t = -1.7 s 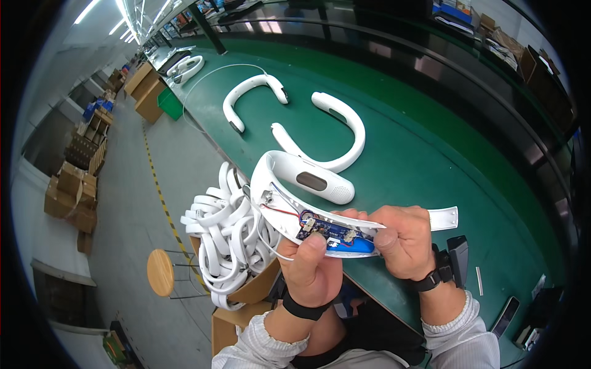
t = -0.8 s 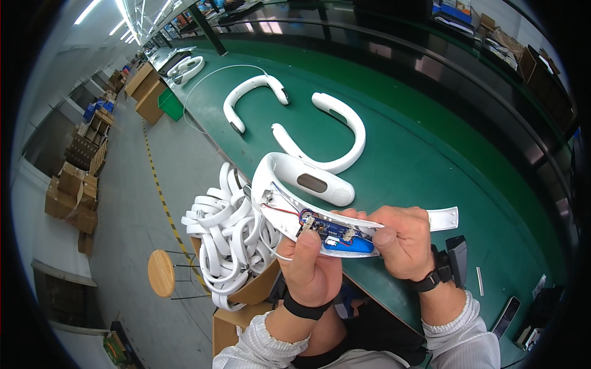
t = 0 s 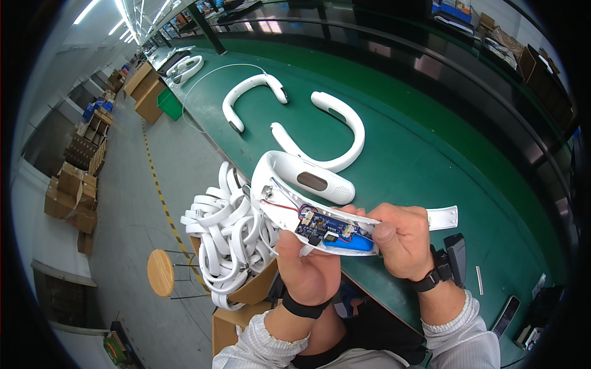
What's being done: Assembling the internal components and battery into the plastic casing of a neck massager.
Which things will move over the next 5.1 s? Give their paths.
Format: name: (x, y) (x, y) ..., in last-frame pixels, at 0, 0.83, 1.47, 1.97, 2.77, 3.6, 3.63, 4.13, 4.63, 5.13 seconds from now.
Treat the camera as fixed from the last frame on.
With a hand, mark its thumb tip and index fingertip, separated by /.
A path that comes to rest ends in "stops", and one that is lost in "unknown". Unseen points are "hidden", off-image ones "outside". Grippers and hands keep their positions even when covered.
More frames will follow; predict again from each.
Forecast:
white neck massager with exposed circuit board and blue battery: (319, 222) (314, 222) (316, 226) (316, 226) (316, 226) (316, 226) (316, 226) (317, 226) (331, 232) (331, 242)
left hand: (281, 234)/(325, 201) (304, 227)/(300, 212) (305, 231)/(301, 218) (305, 233)/(301, 219) (309, 235)/(301, 217) (311, 235)/(301, 218) (311, 235)/(301, 218) (312, 239)/(303, 215) (324, 251)/(320, 224) (323, 265)/(319, 239)
right hand: (371, 229)/(372, 233) (361, 229)/(367, 230) (361, 231)/(368, 231) (362, 232)/(367, 231) (362, 230)/(367, 231) (362, 230)/(366, 231) (362, 230)/(367, 231) (364, 227)/(368, 231) (380, 221)/(380, 226) (386, 224)/(380, 231)

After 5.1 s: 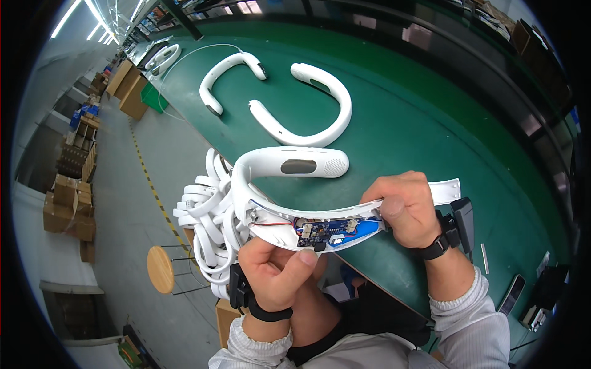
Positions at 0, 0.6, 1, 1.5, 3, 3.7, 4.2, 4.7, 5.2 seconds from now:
white neck massager with exposed circuit board and blue battery: (317, 228) (315, 230) (314, 230) (310, 230) (308, 228) (307, 227) (304, 225) stops
left hand: (308, 255)/(303, 225) (303, 257)/(299, 226) (304, 257)/(298, 226) (301, 257)/(294, 226) (294, 260)/(292, 225) (292, 259)/(290, 225) (289, 257)/(288, 221) stops
right hand: (379, 204)/(373, 210) (379, 201)/(374, 212) (378, 199)/(375, 213) (372, 196)/(376, 215) (371, 182)/(377, 216) (371, 182)/(365, 219) (368, 182)/(364, 221) stops

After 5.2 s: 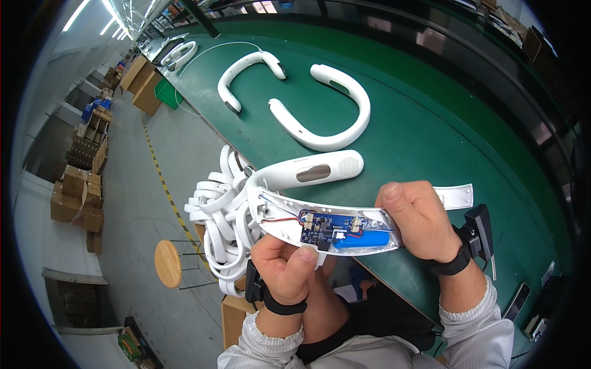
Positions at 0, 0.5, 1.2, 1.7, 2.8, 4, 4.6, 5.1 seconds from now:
white neck massager with exposed circuit board and blue battery: (322, 224) (330, 222) (356, 222) (366, 234) (366, 250) (357, 250) stops
left hand: (306, 253)/(305, 218) (315, 250)/(314, 221) (345, 251)/(340, 229) (358, 262)/(355, 243) unknown
right hand: (387, 185)/(383, 224) (388, 184)/(383, 220) (397, 179)/(387, 215) (400, 181)/(382, 207) (402, 179)/(379, 201) (400, 180)/(379, 206) stops

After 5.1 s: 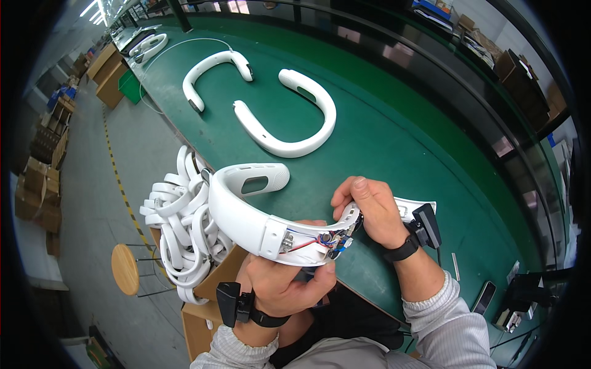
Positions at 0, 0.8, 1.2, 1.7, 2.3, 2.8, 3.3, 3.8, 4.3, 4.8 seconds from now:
white neck massager with exposed circuit board and blue battery: (319, 240) (318, 241) (283, 237) (287, 204) (296, 169) (273, 195) (273, 192) (275, 183) (265, 193) (269, 188)
white charging cable: hidden hidden (276, 269) (270, 235) (272, 196) (250, 220) (252, 216) (254, 210) (245, 216) (248, 213)
right hand: (360, 176)/(336, 202) (359, 177)/(334, 206) (373, 221)/(342, 224) (365, 209)/(357, 218) (369, 182)/(357, 187) (332, 214)/(332, 208) (332, 207)/(330, 204) (331, 200)/(328, 200) (322, 205)/(316, 205) (327, 192)/(318, 200)

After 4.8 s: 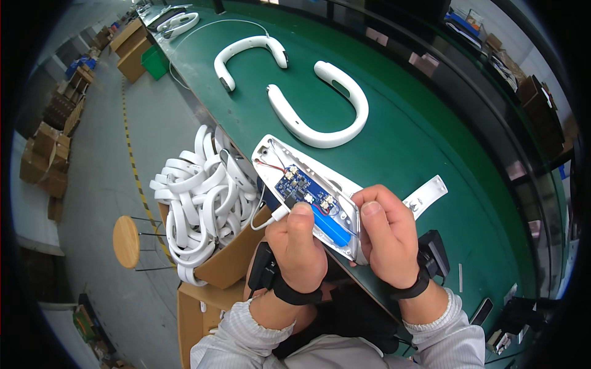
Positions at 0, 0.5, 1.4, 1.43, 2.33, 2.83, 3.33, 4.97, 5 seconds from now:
white neck massager with exposed circuit board and blue battery: (305, 189) (310, 183) (296, 202) (296, 202) (296, 205) (297, 204) (297, 209) (261, 231) (252, 233)
white charging cable: (279, 214) (285, 208) (256, 234) (256, 234) (256, 238) (257, 238) (258, 241) (287, 253) (281, 253)
left hand: (299, 207)/(324, 196) (323, 207)/(330, 198) (272, 195)/(306, 185) (271, 195)/(305, 185) (270, 196)/(298, 188) (268, 198)/(298, 189) (270, 204)/(297, 191) (271, 266)/(236, 254) (267, 268)/(232, 257)
right hand: (367, 202)/(354, 208) (378, 196)/(355, 206) (353, 218)/(344, 218) (354, 218)/(343, 218) (355, 216)/(344, 219) (358, 217)/(345, 220) (360, 217)/(343, 219) (385, 179)/(377, 165) (380, 184)/(373, 172)

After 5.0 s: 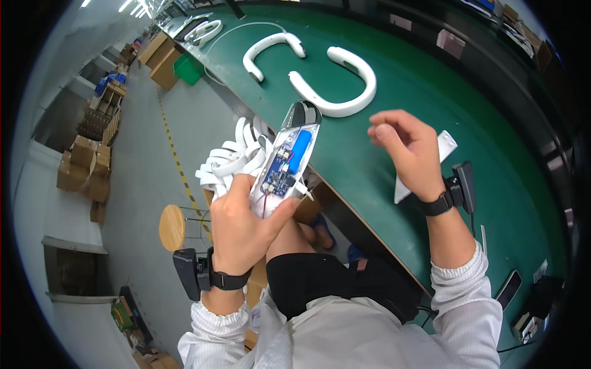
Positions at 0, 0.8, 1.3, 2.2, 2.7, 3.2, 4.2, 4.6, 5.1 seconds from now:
white neck massager with exposed circuit board and blue battery: (280, 173) (289, 224) (289, 226) (288, 229) (288, 230) (288, 229) (289, 229) (278, 228) (284, 233)
white charging cable: (303, 189) (305, 218) (304, 223) (302, 225) (303, 227) (303, 227) (302, 232) (305, 224) (308, 215)
left hand: (291, 202)/(264, 193) (296, 238)/(303, 228) (290, 236)/(303, 234) (289, 239)/(301, 237) (289, 240)/(302, 237) (289, 239)/(301, 235) (288, 241)/(303, 238) (279, 240)/(290, 236) (283, 245)/(295, 243)
right hand: (379, 129)/(375, 123) (302, 224)/(299, 218) (299, 229)/(298, 223) (298, 232)/(296, 226) (299, 232)/(297, 227) (300, 232)/(298, 226) (303, 238)/(308, 229) (304, 231)/(312, 225) (305, 220)/(313, 215)

